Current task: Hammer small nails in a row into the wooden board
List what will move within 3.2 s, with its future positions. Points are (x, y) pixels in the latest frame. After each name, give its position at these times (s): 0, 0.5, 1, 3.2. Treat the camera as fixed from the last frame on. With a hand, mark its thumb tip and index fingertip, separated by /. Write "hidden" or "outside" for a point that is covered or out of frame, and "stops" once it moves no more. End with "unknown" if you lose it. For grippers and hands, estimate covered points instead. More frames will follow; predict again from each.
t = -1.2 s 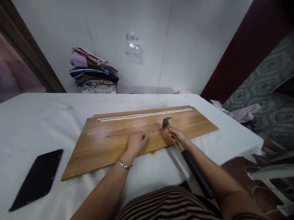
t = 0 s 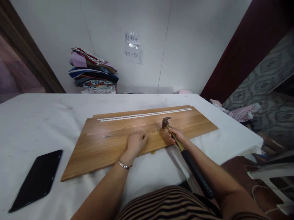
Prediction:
claw hammer with yellow and black handle: (181, 148) (182, 148) (182, 148) (142, 139)
left hand: (147, 135)/(144, 140) (147, 135)/(144, 140) (147, 135)/(144, 140) (154, 122)/(154, 128)
right hand: (168, 128)/(166, 129) (169, 128)/(166, 128) (169, 128)/(166, 128) (175, 116)/(171, 116)

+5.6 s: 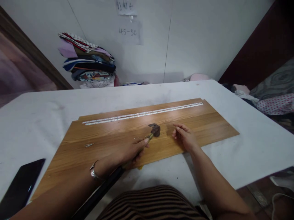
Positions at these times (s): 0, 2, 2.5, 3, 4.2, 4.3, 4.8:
claw hammer with yellow and black handle: hidden (130, 160) (130, 161) (130, 162) (186, 152) (187, 153) (190, 157)
right hand: (177, 127)/(175, 126) (176, 128)/(174, 127) (176, 128)/(173, 127) (175, 129)/(173, 127) (179, 137)/(175, 138) (179, 137)/(173, 136) (176, 142)/(174, 144)

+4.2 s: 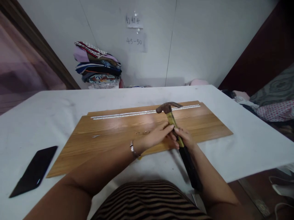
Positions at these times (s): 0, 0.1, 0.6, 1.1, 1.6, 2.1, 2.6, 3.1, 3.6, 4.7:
claw hammer with yellow and black handle: (180, 142) (181, 143) (183, 147) (183, 152) (182, 151) stops
left hand: (175, 126)/(175, 130) (163, 130)/(163, 135) (128, 139)/(129, 139) (129, 140)/(129, 140) (129, 140)/(130, 140) (129, 140)/(130, 140) (136, 136)/(136, 133) (138, 135)/(139, 135) (138, 135)/(140, 135) (136, 134)/(137, 136)
right hand: (174, 129)/(171, 131) (174, 129)/(170, 130) (172, 134)/(170, 137) (171, 139)/(171, 141) (170, 139)/(171, 142) stops

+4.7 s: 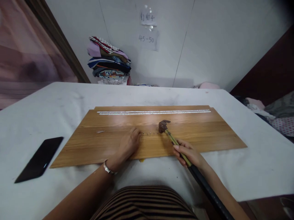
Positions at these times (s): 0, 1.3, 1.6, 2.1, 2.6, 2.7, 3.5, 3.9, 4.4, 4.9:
left hand: (140, 134)/(140, 135) (140, 134)/(141, 136) (140, 134)/(140, 136) (140, 135)/(141, 137) (108, 133)/(111, 133) (102, 133)/(105, 133) (111, 131)/(112, 133) (112, 131)/(113, 134) (113, 130)/(112, 133) (115, 129)/(112, 131)
right hand: (174, 145)/(175, 148) (176, 146)/(177, 147) (175, 145)/(177, 148) (175, 147)/(179, 153) (175, 147)/(179, 156) (175, 147)/(179, 155) (176, 147)/(180, 155) (177, 146)/(179, 152) (177, 146)/(177, 148) (176, 146)/(177, 148)

